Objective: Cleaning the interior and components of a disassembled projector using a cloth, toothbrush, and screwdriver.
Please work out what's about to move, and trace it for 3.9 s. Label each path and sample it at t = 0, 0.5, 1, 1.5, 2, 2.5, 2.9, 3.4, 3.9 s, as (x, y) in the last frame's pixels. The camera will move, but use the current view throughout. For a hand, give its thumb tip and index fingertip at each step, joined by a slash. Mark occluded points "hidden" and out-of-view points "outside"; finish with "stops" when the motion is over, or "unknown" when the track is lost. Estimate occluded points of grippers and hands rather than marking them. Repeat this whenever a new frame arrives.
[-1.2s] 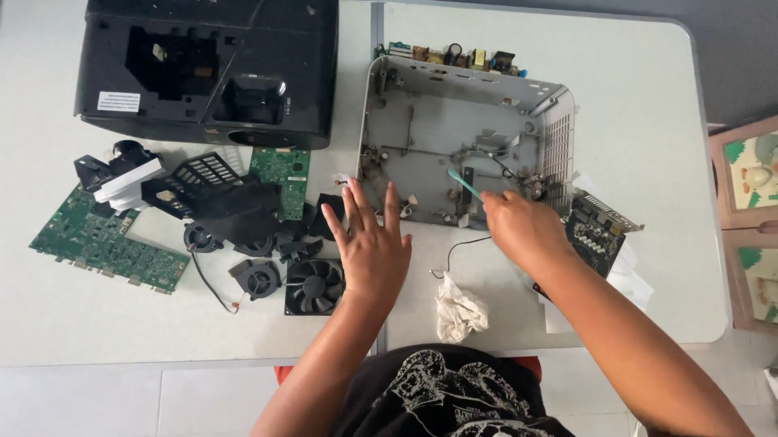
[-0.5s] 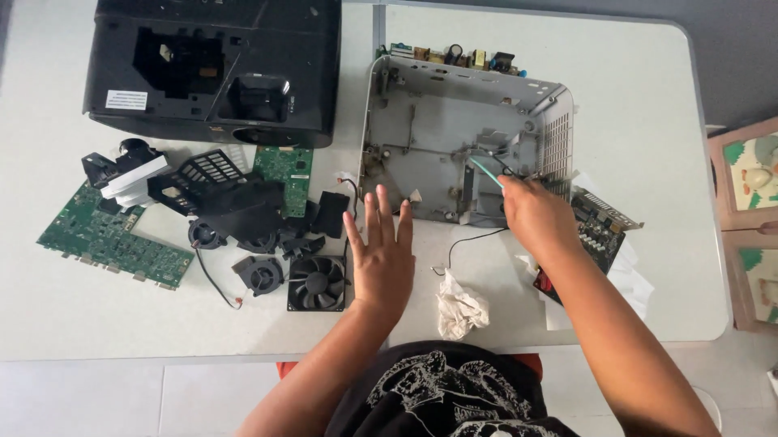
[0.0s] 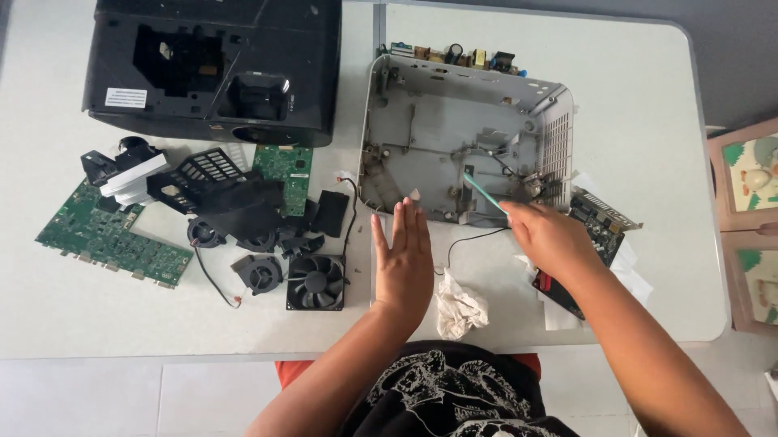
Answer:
teal toothbrush: (487, 195) (502, 204) (481, 191) (459, 178) (472, 188) (459, 187) (458, 191) (460, 170) (471, 151)
left hand: (427, 259)/(422, 213) (431, 257)/(431, 221) (434, 256)/(430, 227) stops
right hand: (513, 221)/(504, 206) (531, 218)/(518, 205) (478, 205)/(484, 215) (479, 187)/(484, 194) (488, 177)/(487, 176) (466, 174)/(471, 175) (468, 177)/(468, 178) (482, 164)/(482, 162) (494, 154)/(489, 149)

